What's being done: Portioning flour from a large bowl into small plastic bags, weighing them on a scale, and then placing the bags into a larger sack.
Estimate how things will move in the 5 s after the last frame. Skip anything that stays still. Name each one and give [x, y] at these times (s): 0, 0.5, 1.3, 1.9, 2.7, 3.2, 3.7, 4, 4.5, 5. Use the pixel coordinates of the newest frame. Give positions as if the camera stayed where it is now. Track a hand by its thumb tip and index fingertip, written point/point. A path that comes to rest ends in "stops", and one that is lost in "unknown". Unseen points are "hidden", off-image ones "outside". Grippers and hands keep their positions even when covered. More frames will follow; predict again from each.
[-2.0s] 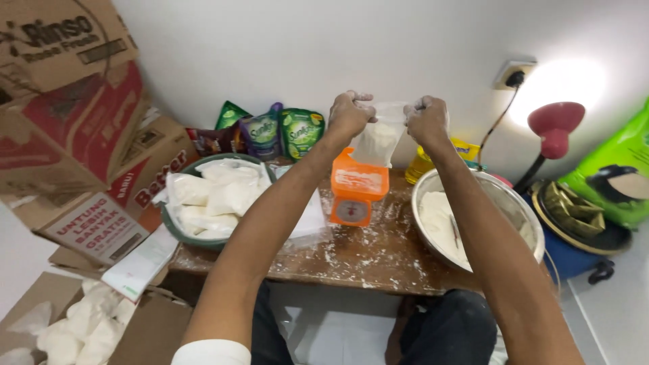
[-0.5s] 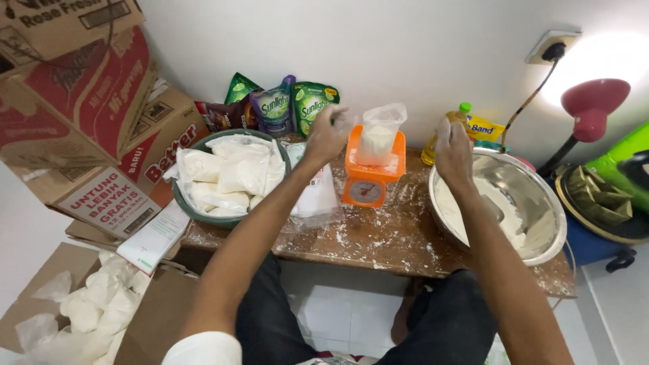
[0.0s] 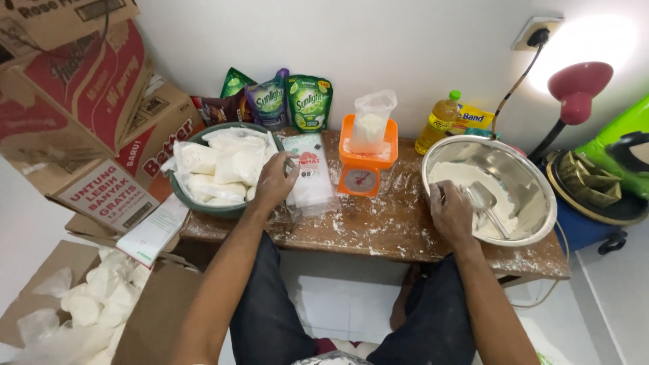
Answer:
small clear plastic bag of flour: [370, 126] [370, 126] [370, 126] [377, 115] [379, 175] [368, 204] [368, 203] [366, 205] [368, 205] [369, 199]
left hand: [297, 166]/[297, 155] [306, 177]/[307, 170] [370, 97]/[364, 101] [375, 95]/[370, 98] [376, 152]/[373, 152] [368, 195]/[364, 190] [366, 188]/[365, 194] [366, 197]/[362, 191] [366, 190]/[365, 186] [366, 184]/[368, 177]
right hand: [433, 184]/[437, 187] [429, 190]/[435, 194] [403, 93]/[414, 104] [400, 83]/[404, 89] [403, 143]/[408, 146] [385, 189]/[390, 189] [384, 188]/[384, 191] [384, 199]/[388, 190] [389, 197]/[394, 194] [390, 187]/[396, 181]

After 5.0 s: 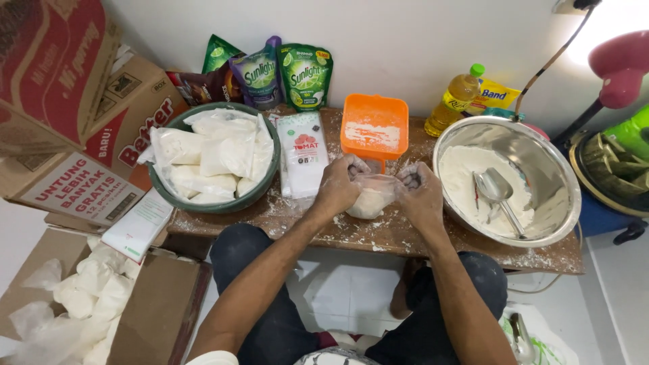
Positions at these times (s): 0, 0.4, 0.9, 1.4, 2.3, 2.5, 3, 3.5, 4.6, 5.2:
left hand: [366, 180]/[368, 171] [363, 178]/[369, 168] [357, 182]/[361, 159] [360, 181]/[360, 175] [374, 210]/[361, 162] [365, 195]/[363, 183] [360, 177]/[362, 172] [361, 189]/[357, 178] [354, 179]/[352, 177] [355, 179]/[351, 174]
right hand: [393, 184]/[400, 177] [399, 188]/[404, 172] [412, 186]/[412, 169] [401, 179]/[404, 180] [375, 216]/[389, 172] [382, 198]/[380, 183] [395, 181]/[385, 186] [391, 196]/[380, 195] [382, 185]/[377, 194] [383, 183]/[382, 182]

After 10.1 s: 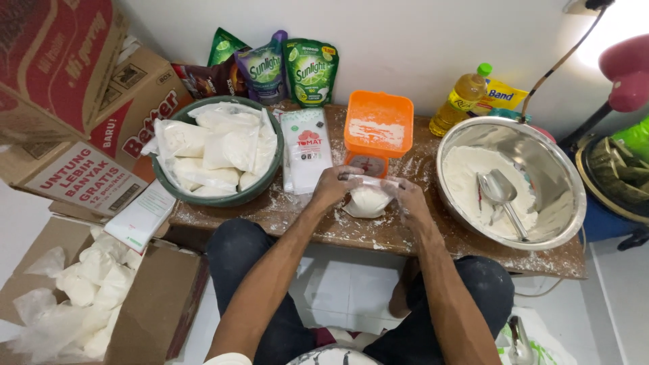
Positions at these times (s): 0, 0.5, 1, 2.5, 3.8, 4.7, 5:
small clear plastic bag of flour: [368, 200] [367, 199] [366, 200] [366, 203] [359, 203] [345, 187] [319, 182]
left hand: [362, 183]/[360, 171] [359, 184]/[352, 175] [357, 182]/[355, 174] [368, 190]/[364, 186] [351, 189]/[347, 190] [355, 203]/[351, 193] [333, 186]/[326, 182]
right hand: [378, 185]/[385, 179] [380, 182]/[384, 179] [382, 187]/[386, 179] [378, 194]/[379, 190] [372, 193]/[372, 193] [353, 185]/[357, 185] [327, 169]/[333, 171]

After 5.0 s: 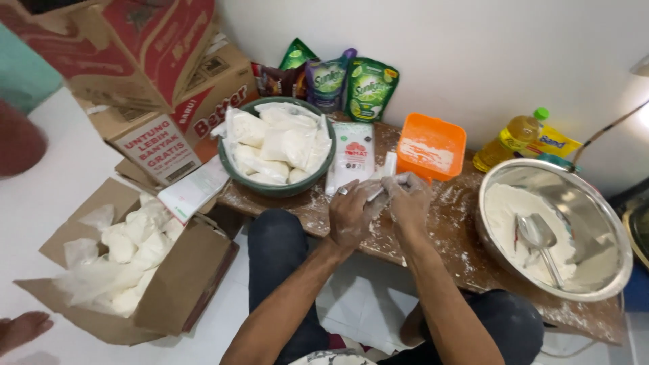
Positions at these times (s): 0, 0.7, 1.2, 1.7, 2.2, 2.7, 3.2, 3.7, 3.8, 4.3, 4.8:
small clear plastic bag of flour: [379, 186] [285, 147] [278, 154] [284, 155] [283, 157] [280, 153] [281, 149] [290, 154] stops
left hand: [387, 193]/[381, 189] [266, 116]/[268, 117] [257, 132]/[262, 130] [264, 127]/[269, 132] [264, 132]/[265, 139] [262, 129]/[255, 133] [278, 154]/[275, 131] [300, 156]/[298, 133] [321, 158]/[318, 137] [409, 209]/[417, 192] [400, 200]/[406, 187]
right hand: [381, 178]/[385, 181] [300, 119]/[299, 124] [286, 130]/[286, 134] [294, 133]/[294, 137] [290, 135]/[294, 138] [292, 130]/[300, 131] [282, 159]/[283, 133] [303, 168]/[302, 137] [322, 172]/[323, 141] [441, 211]/[460, 185] [433, 208]/[450, 186]

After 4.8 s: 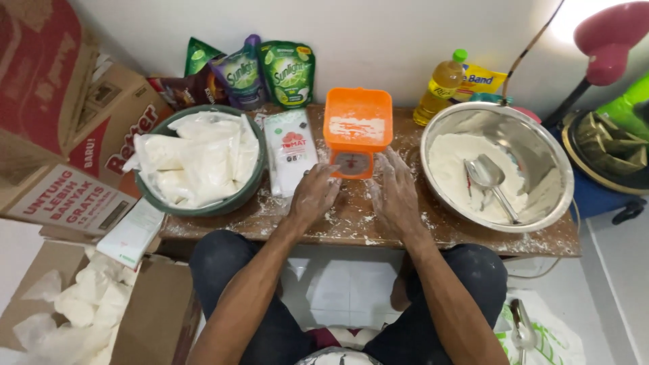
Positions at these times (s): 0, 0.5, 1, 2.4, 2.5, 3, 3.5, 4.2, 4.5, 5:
metal flour scoop: [488, 175] [488, 175] [488, 175] [500, 162] [516, 160] [445, 172] [397, 184] [398, 184] [400, 184] [421, 184]
left hand: [338, 181]/[340, 166] [344, 188]/[346, 177] [440, 214]/[455, 189] [451, 225]/[471, 197] [449, 225]/[470, 197] [421, 226]/[426, 197] [378, 230]/[381, 222] [380, 235]/[381, 230] [383, 237]/[385, 233] [458, 217]/[473, 202]
right hand: [368, 181]/[378, 155] [387, 184]/[398, 158] [472, 218]/[482, 209] [521, 187]/[526, 185] [528, 196]/[534, 195] [456, 212]/[462, 205] [400, 212]/[405, 207] [395, 210]/[409, 203] [396, 209]/[414, 202] [532, 244]/[548, 243]

